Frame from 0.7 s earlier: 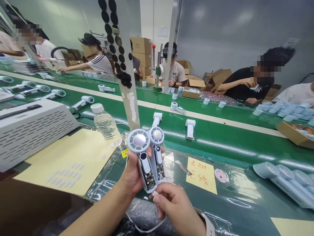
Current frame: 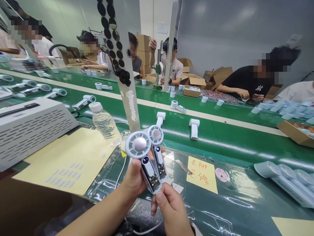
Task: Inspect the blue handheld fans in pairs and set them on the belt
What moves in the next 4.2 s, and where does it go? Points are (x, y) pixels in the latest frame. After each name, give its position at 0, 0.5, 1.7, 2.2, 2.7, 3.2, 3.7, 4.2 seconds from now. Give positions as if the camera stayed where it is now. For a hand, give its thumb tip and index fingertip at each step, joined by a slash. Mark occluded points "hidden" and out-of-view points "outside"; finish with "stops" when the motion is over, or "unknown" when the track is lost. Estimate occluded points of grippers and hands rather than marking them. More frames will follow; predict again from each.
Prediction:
light blue handheld fan: (144, 161) (136, 164) (153, 187) (157, 188) (157, 192) (158, 188) (159, 191) (160, 190)
light blue handheld fan: (158, 151) (156, 153) (171, 171) (172, 172) (173, 175) (175, 176) (175, 177) (177, 181)
left hand: (136, 162)/(154, 160) (118, 167)/(147, 168) (136, 191)/(161, 192) (143, 194)/(162, 192) (140, 196)/(161, 197) (143, 179)/(165, 193) (146, 190)/(162, 197) (147, 177)/(166, 194)
right hand: (158, 189)/(154, 206) (161, 187)/(159, 206) (177, 175)/(170, 173) (178, 175)/(173, 176) (178, 178)/(174, 180) (181, 180)/(177, 188) (178, 180)/(174, 180) (183, 182)/(179, 192)

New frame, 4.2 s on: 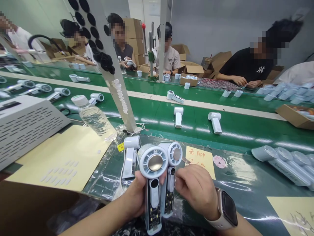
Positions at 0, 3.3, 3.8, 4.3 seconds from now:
light blue handheld fan: (153, 184) hidden (147, 159) (154, 164)
light blue handheld fan: (171, 173) hidden (181, 170) (180, 168)
light blue handheld fan: (178, 117) (157, 150) (162, 151) (162, 151)
right hand: (178, 174)/(175, 183) (152, 178)/(153, 156) (177, 191)/(173, 166) (176, 183)/(173, 165)

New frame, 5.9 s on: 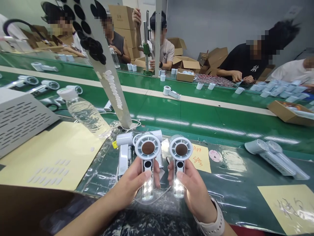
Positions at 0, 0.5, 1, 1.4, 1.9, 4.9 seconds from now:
light blue handheld fan: (148, 164) (153, 171) (149, 174) (154, 165) (161, 169) hidden
light blue handheld fan: (180, 164) (177, 173) (183, 175) (186, 172) (184, 170) hidden
left hand: (153, 170)/(157, 165) (148, 163)/(155, 157) (157, 185)/(160, 170) (153, 162)/(160, 157) (160, 170)/(160, 160) unknown
right hand: (177, 170)/(172, 162) (187, 165)/(170, 166) (188, 161)/(178, 171) (194, 161)/(182, 160) (187, 156)/(180, 155) unknown

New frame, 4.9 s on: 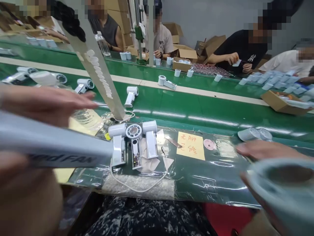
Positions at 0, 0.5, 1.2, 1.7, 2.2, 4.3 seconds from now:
light blue handheld fan: hidden (103, 149) (176, 142) (250, 137) stops
light blue handheld fan: hidden (254, 159) (196, 166) (239, 143) (191, 145) (184, 155)
white wiping cloth: (149, 161) (149, 161) (148, 163) (147, 164) (154, 187) (68, 128)

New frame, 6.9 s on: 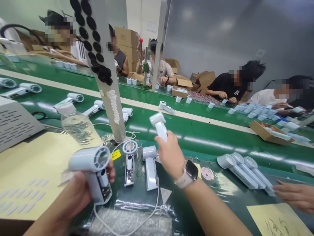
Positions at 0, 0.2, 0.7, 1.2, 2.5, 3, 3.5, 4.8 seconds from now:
light blue handheld fan: (95, 173) (119, 170) (103, 168) (105, 174) hidden (105, 187) (112, 178) (119, 177)
light blue handheld fan: (151, 167) (151, 167) (151, 167) (152, 159) (154, 160) (157, 161) (159, 163) (155, 172)
light blue handheld fan: (159, 127) (140, 143) (133, 159) (137, 165) hidden (145, 177) (139, 173) (134, 177)
white charging cable: (127, 234) (127, 234) (127, 234) (127, 234) (127, 234) (127, 234) (127, 234) outside
left hand: (86, 166)/(110, 162) (103, 163)/(129, 156) (75, 169)/(113, 162) (75, 181)/(113, 168) unknown
right hand: (162, 146)/(154, 141) (141, 173)/(133, 163) (138, 197)/(130, 187) (146, 192)/(145, 184) (148, 192)/(146, 183) (156, 182)/(158, 182) (172, 182)/(171, 177) (140, 208)/(133, 225)

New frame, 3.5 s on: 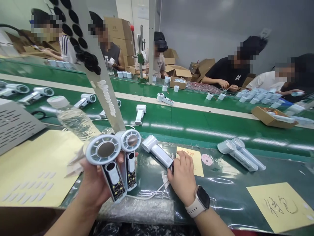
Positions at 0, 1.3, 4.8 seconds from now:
light blue handheld fan: (158, 151) (149, 157) hidden
white charging cable: (143, 198) outside hidden
left hand: (80, 162)/(118, 159) (89, 166)/(130, 163) unknown
right hand: (172, 169)/(171, 164) (137, 190)/(133, 207) (182, 100)/(184, 98)

